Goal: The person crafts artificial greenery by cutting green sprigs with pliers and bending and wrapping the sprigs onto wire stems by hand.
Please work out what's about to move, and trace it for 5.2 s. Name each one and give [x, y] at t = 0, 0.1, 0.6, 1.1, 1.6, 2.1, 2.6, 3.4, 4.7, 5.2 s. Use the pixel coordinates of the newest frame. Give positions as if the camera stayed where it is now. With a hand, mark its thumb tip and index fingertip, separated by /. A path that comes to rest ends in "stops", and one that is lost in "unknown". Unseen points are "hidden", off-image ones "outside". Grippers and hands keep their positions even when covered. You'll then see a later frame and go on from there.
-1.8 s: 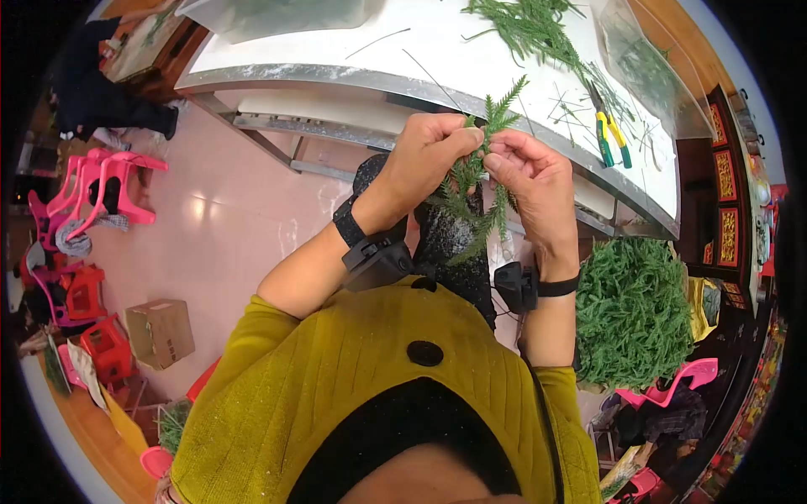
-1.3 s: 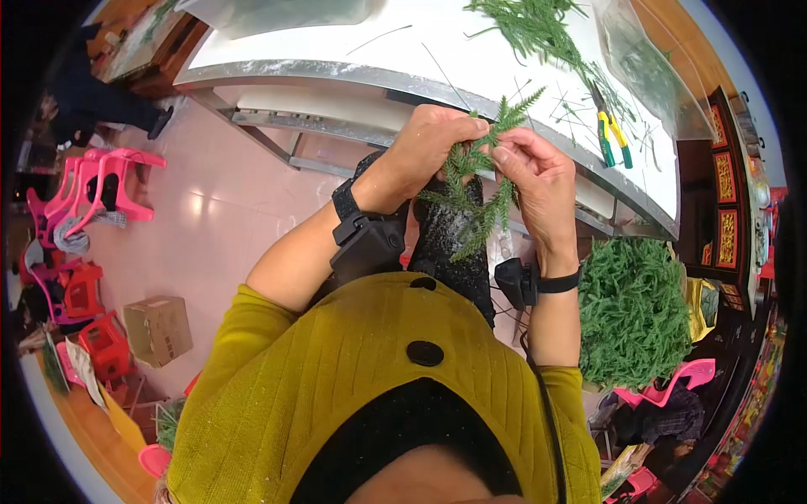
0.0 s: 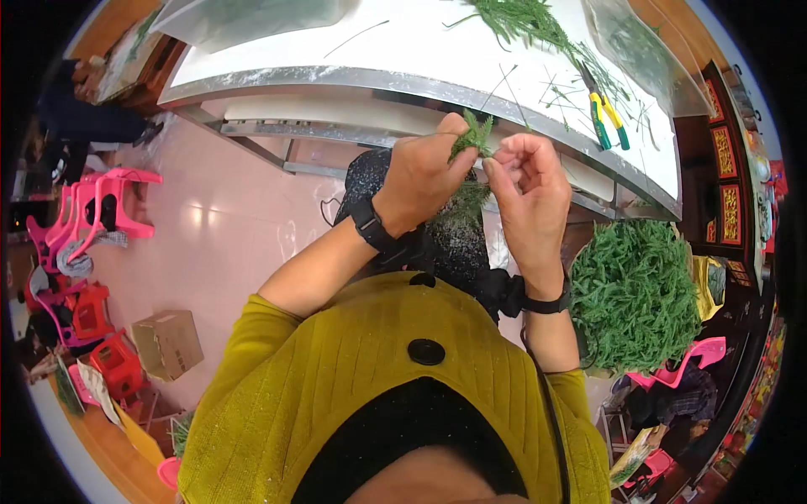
green fern-like sprig on wire: [472, 164] [474, 164] [479, 171] [478, 190] [469, 196] [471, 204] [475, 198] [509, 169] [517, 83] [493, 50]
left hand: [475, 147]/[465, 143] [474, 152]/[465, 150] [474, 168]/[469, 160] [474, 150]/[474, 176] [475, 142]/[476, 169] [483, 174]/[474, 183] [478, 177]/[470, 190] [493, 145]/[495, 110] [540, 67]/[540, 74] [514, 44]/[502, 48]
right hand: [493, 161]/[502, 146] [488, 165]/[496, 152] [493, 156]/[481, 157] [490, 160]/[492, 158] [491, 183]/[495, 169] [497, 182]/[496, 168] [499, 181]/[501, 166] [536, 157]/[547, 148] [560, 98]/[579, 80] [599, 121]/[615, 104]

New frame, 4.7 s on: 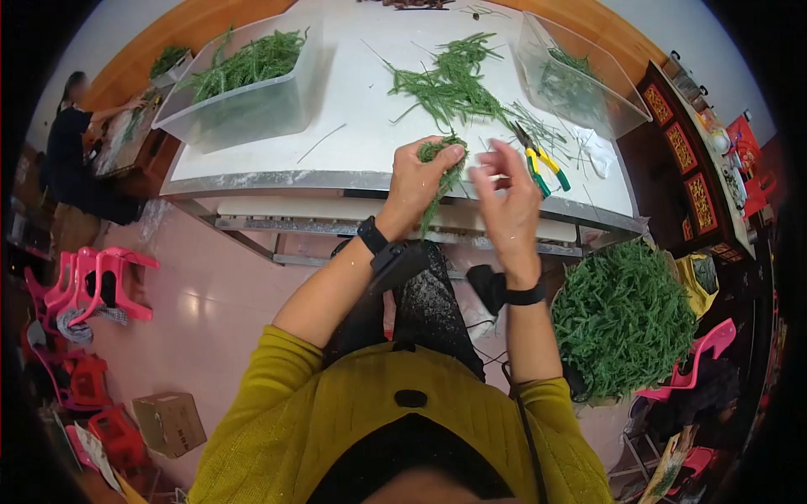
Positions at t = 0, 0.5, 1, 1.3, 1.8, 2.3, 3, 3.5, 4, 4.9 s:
green fern-like sprig on wire: [444, 166] [429, 138] [431, 135] [430, 133] [432, 137] [433, 136] [230, 32] hidden hidden hidden
yellow and green pliers: [537, 160] [531, 153] [500, 150] [478, 150] [457, 133] [475, 135] [536, 151] stops
left hand: [459, 148]/[462, 153] [445, 129]/[438, 134] [445, 130]/[437, 134] [445, 129]/[438, 133] [448, 137]/[441, 139] [447, 137]/[440, 138] [244, 31]/[220, 19] [232, 28]/[235, 17] [402, 91]/[397, 77] [424, 104]/[416, 89]
right hand: [479, 170]/[493, 149] [534, 174]/[546, 153] [519, 187]/[512, 138] [499, 187]/[492, 137] [473, 157]/[473, 135] [480, 151]/[483, 139] [534, 159]/[550, 146] stops

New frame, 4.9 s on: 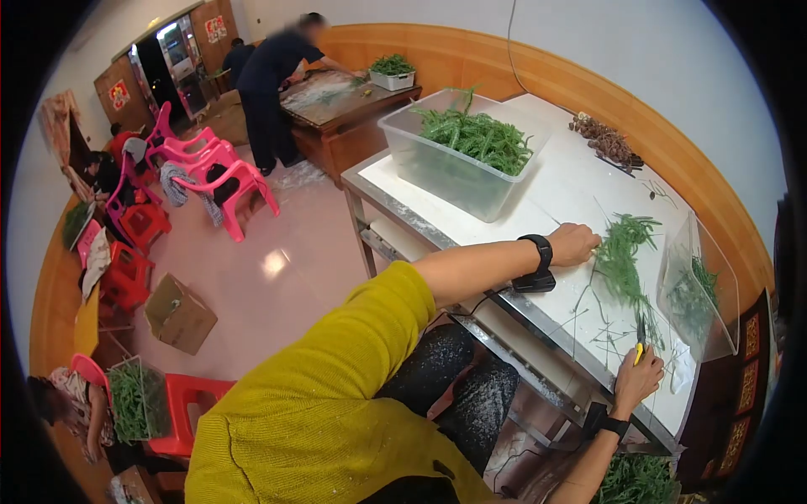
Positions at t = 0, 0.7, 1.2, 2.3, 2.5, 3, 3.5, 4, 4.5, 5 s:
green fern-like sprig on wire: hidden [602, 269] [584, 263] [548, 308] [553, 312] [535, 328] [531, 342] [525, 338] [530, 332] [530, 342]
left hand: [586, 264]/[587, 247] [584, 252]/[579, 248] [553, 255]/[548, 255] [547, 332]/[539, 349] [550, 336]/[544, 351] [539, 316]/[542, 319] [533, 317]/[531, 323] [524, 317]/[521, 318] [524, 308]/[528, 310] [531, 332]/[541, 328]
right hand: [637, 353]/[652, 347] [637, 354]/[652, 348] [637, 352]/[652, 349] [533, 368]/[541, 345] [536, 368]/[542, 351] [528, 397]/[528, 382] [527, 401]/[537, 392] [519, 405]/[523, 396] [523, 401]/[531, 393] [545, 355]/[552, 348]

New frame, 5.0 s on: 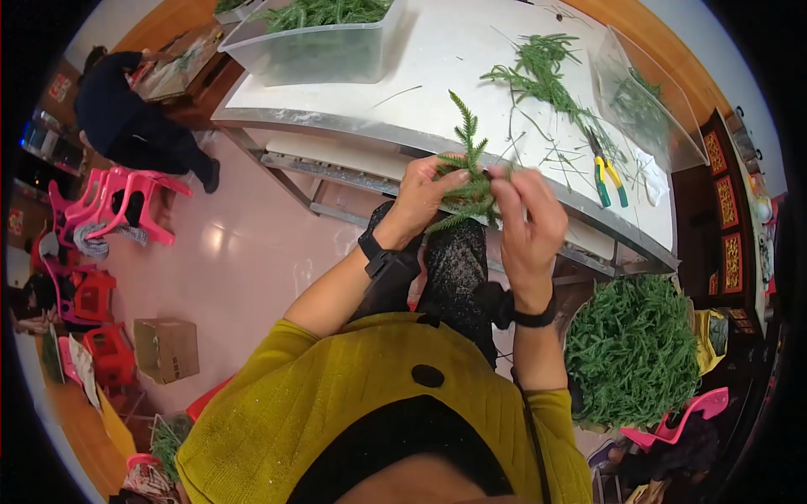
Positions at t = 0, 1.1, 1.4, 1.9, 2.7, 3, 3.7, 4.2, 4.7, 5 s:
green fern-like sprig on wire: [469, 183] [471, 177] [474, 180] [469, 189] [470, 202] [473, 210] [468, 221] [465, 228] [465, 224] [470, 216]
left hand: [467, 172]/[477, 164] [463, 165]/[473, 158] [465, 170]/[473, 165] [465, 171]/[471, 168] [470, 187]/[464, 201] [470, 183]/[471, 199] [470, 185]/[469, 206] [483, 217]/[472, 212] [469, 208]/[465, 204] [468, 211]/[462, 203]
right hand: [493, 191]/[497, 180] [502, 160]/[495, 149] [488, 171]/[497, 148] [484, 177]/[484, 170] [479, 188]/[479, 183] [481, 196]/[483, 195] [493, 212]/[488, 203] [492, 215]/[486, 199] [479, 209]/[470, 208] [482, 204]/[473, 208]

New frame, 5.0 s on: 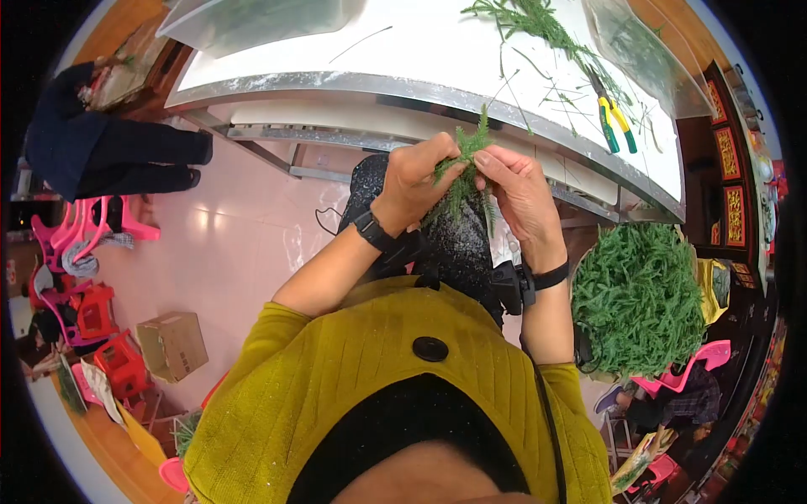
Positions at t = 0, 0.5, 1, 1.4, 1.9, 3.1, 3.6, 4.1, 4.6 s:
green fern-like sprig on wire: [464, 170] [476, 182] [457, 190] [456, 176] [461, 176] [470, 180] [467, 178] [490, 169] [515, 155]
left hand: [461, 163]/[454, 155] [470, 160]/[473, 175] [476, 162]/[464, 181] [467, 161]/[461, 163] [475, 168]/[471, 164] [476, 145]/[477, 170] [479, 171]/[477, 170] [490, 169]/[494, 172] [501, 133]/[506, 136]
right hand: [478, 155]/[468, 161] [485, 157]/[480, 152] [486, 170]/[480, 152] [485, 184]/[476, 148] [488, 164]/[491, 146] [497, 169]/[509, 125] [494, 169]/[507, 126] [512, 166]/[519, 149] [532, 158]/[545, 149]

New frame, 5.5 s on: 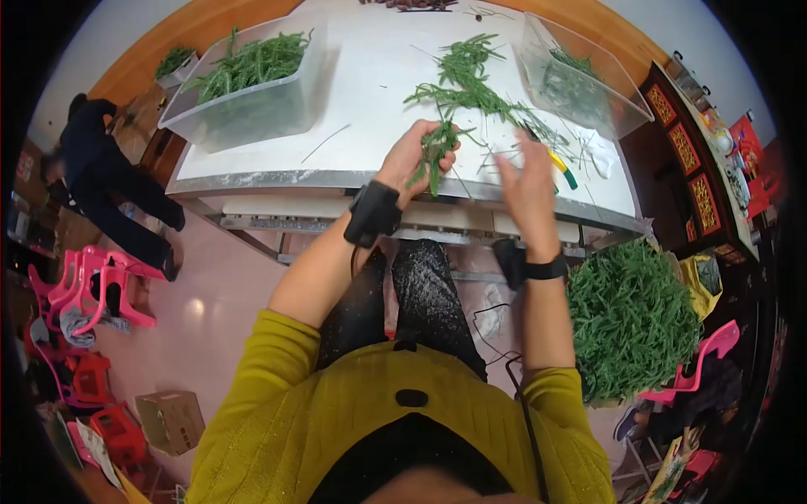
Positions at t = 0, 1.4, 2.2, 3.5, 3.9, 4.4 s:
yellow and green pliers: [551, 156] [466, 124] [467, 121] [532, 148] stops
green fern-like sprig on wire: [436, 149] [433, 117] [436, 132] [246, 38] hidden hidden
left hand: [434, 123]/[458, 131] [428, 96]/[435, 103] [447, 104]/[446, 105] [265, 18]/[260, 19] [247, 76]/[238, 66] [245, 50]/[244, 31]
right hand: [499, 159]/[518, 131] [474, 157]/[479, 113] [461, 132]/[465, 120] [526, 153]/[543, 140] stops

